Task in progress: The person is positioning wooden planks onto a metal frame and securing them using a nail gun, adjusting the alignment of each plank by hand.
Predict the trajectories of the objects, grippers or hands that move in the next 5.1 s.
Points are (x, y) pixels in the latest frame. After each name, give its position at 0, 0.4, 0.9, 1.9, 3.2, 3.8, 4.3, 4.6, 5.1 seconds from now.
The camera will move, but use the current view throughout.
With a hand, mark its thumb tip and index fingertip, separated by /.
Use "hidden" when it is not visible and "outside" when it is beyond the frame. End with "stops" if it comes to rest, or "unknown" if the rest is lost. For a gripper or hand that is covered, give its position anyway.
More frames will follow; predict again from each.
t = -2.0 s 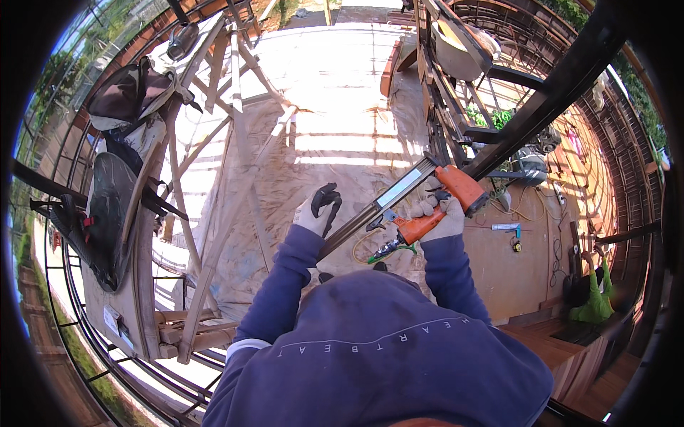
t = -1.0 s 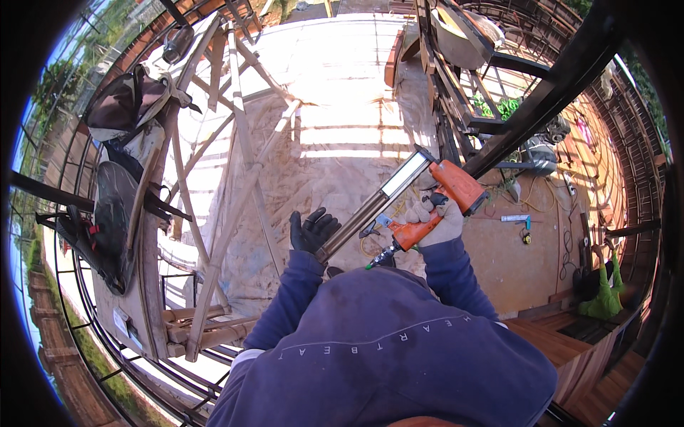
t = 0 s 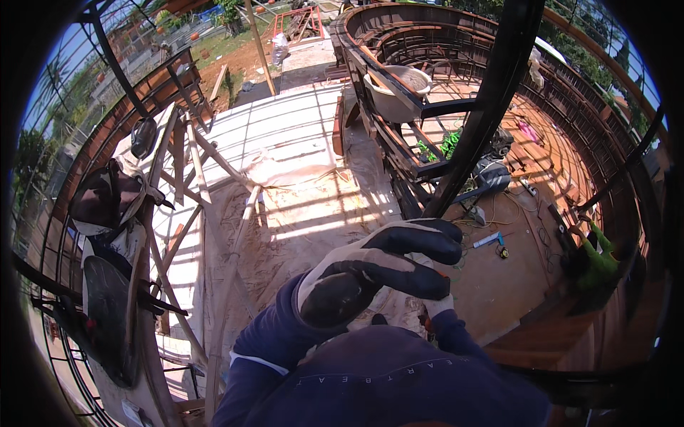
orange pneumatic nail gun: (433, 300) (456, 323) (463, 354) (590, 331) hidden (634, 351) (632, 348) (621, 361) (614, 367)
green coiled air hose: (448, 268) (456, 273) (464, 266) (517, 287) (564, 325) (569, 316) (587, 327) (588, 333) (588, 338)
left hand: (356, 274)/(428, 283) (402, 347)/(480, 381) (495, 291)/(508, 289) (527, 263)/(530, 260) (596, 302)/(590, 305) (591, 300)/(587, 305) (597, 305)/(592, 304) (592, 306)/(588, 305) (589, 306)/(585, 304)
right hand: (426, 296)/(433, 290) (436, 333)/(441, 332) (449, 354)/(454, 355) (585, 326)/(588, 326) unknown

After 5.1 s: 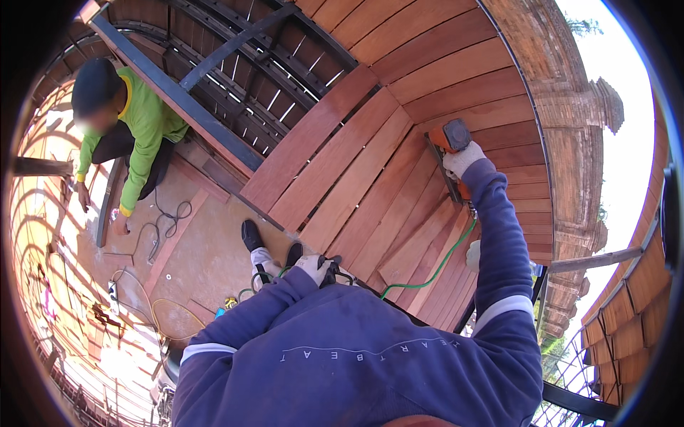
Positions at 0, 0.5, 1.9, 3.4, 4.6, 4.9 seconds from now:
orange pneumatic nail gun: (449, 142) (441, 128) (469, 196) (447, 147) stops
green coiled air hose: (411, 286) (410, 261) (414, 287) (413, 266) stops
left hand: (329, 262)/(324, 267) (332, 263)/(327, 270) (386, 177)/(394, 154) (400, 182)/(405, 160) unknown
right hand: (448, 156)/(447, 154) (440, 142)/(441, 140) (463, 213)/(463, 205) (448, 160)/(449, 152) stops

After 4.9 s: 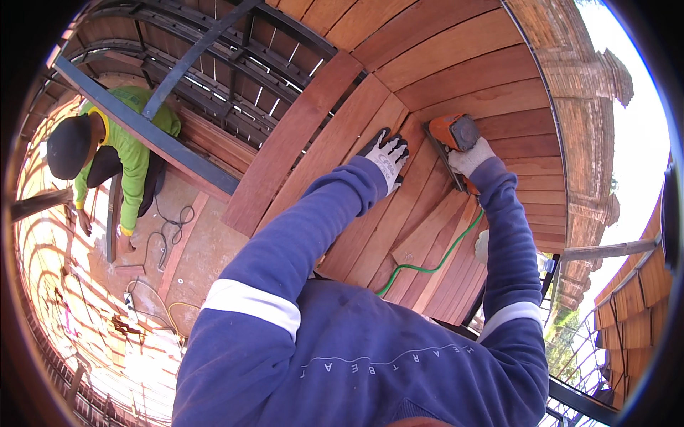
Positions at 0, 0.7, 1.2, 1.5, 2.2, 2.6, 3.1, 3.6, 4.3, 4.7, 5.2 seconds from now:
orange pneumatic nail gun: (451, 139) (451, 138) (448, 130) (445, 127) (450, 128) (486, 204) (456, 268) (438, 259) stops
green coiled air hose: (417, 268) (418, 269) (418, 268) (416, 267) (418, 267) (401, 286) (402, 314) (365, 297) (365, 306) (342, 303) (326, 323)
right hand: (452, 149)/(453, 143) (453, 151)/(452, 145) (451, 144)/(452, 137) (447, 143)/(451, 137) (450, 144)/(449, 139) (476, 224)/(478, 212) (453, 279)/(464, 268) (430, 274)/(449, 257) (427, 283)/(448, 264) stops

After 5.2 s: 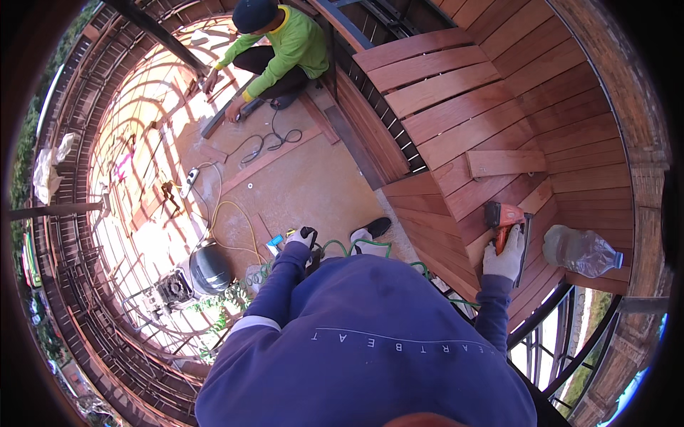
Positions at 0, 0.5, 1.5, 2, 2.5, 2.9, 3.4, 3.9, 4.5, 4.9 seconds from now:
orange pneumatic nail gun: (507, 221) (508, 221) (499, 234) (498, 232) (506, 241) (500, 245) (501, 247) (504, 238) stops
green coiled air hose: (369, 243) (406, 313) (493, 231) (490, 231) (410, 216) (414, 216) (472, 267) (469, 270) (469, 266) (492, 255)
left hand: (313, 233)/(311, 235) (290, 260)/(286, 261) (450, 129)/(466, 109) (451, 131)/(466, 110) (463, 141)/(473, 121) (380, 39)/(386, 30) (371, 44)/(370, 37) (375, 37)/(375, 33) (381, 46)/(381, 39) (394, 54)/(393, 51)
right hand: (494, 245)/(517, 227) (495, 236)/(521, 226) (488, 248)/(518, 237) (489, 247)/(520, 236) (483, 240)/(515, 243) (475, 235)/(506, 246) (473, 232)/(505, 247) (477, 227)/(509, 238) (477, 228)/(507, 237) (406, 181)/(412, 176)

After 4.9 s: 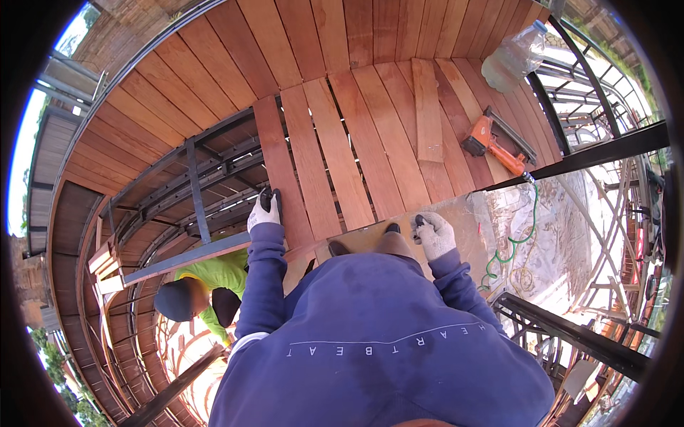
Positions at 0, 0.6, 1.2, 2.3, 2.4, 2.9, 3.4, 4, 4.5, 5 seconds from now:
short tan wooden plank: (427, 110) (427, 110) (427, 110) (424, 96) stops
left hand: (274, 194)/(265, 190) (261, 197)/(256, 196) (269, 194)/(263, 196) (361, 222)/(369, 220) (360, 223)/(369, 219) (363, 218)/(372, 224) (361, 215)/(366, 219) (368, 217)/(373, 220) (376, 217)/(381, 218) (376, 217)/(382, 217)
right hand: (423, 225)/(418, 217) (372, 234)/(362, 232) (356, 239)/(345, 242) (412, 132)/(430, 105) stops

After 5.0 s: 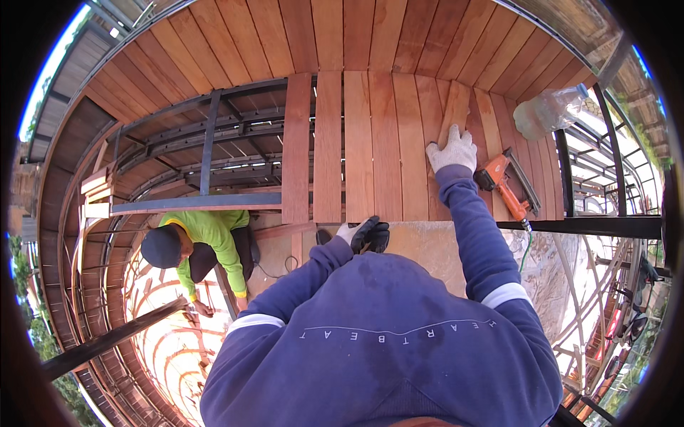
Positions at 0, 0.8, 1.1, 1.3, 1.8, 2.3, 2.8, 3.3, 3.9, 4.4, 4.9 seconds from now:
long pale wooden plank: (358, 145) (359, 146) (358, 145) (357, 146) (358, 144) (358, 143) (356, 143) (359, 121) stops
left hand: (373, 218)/(379, 220) (375, 218)/(380, 220) (374, 219)/(379, 220) (373, 218)/(378, 219) (370, 214)/(375, 216) (369, 213)/(376, 216) (370, 213)/(376, 217) (372, 231)/(376, 224) (405, 168)/(408, 137) (400, 156)/(405, 122) (416, 157)/(415, 121)
right hand: (435, 146)/(458, 127) (436, 146)/(458, 127) (435, 146)/(458, 128) (436, 145)/(458, 127) (448, 140)/(468, 127) (446, 141)/(467, 127) (442, 144)/(463, 129) (437, 148)/(458, 131) (432, 149)/(454, 132) (426, 151)/(445, 132) (433, 154)/(448, 133)

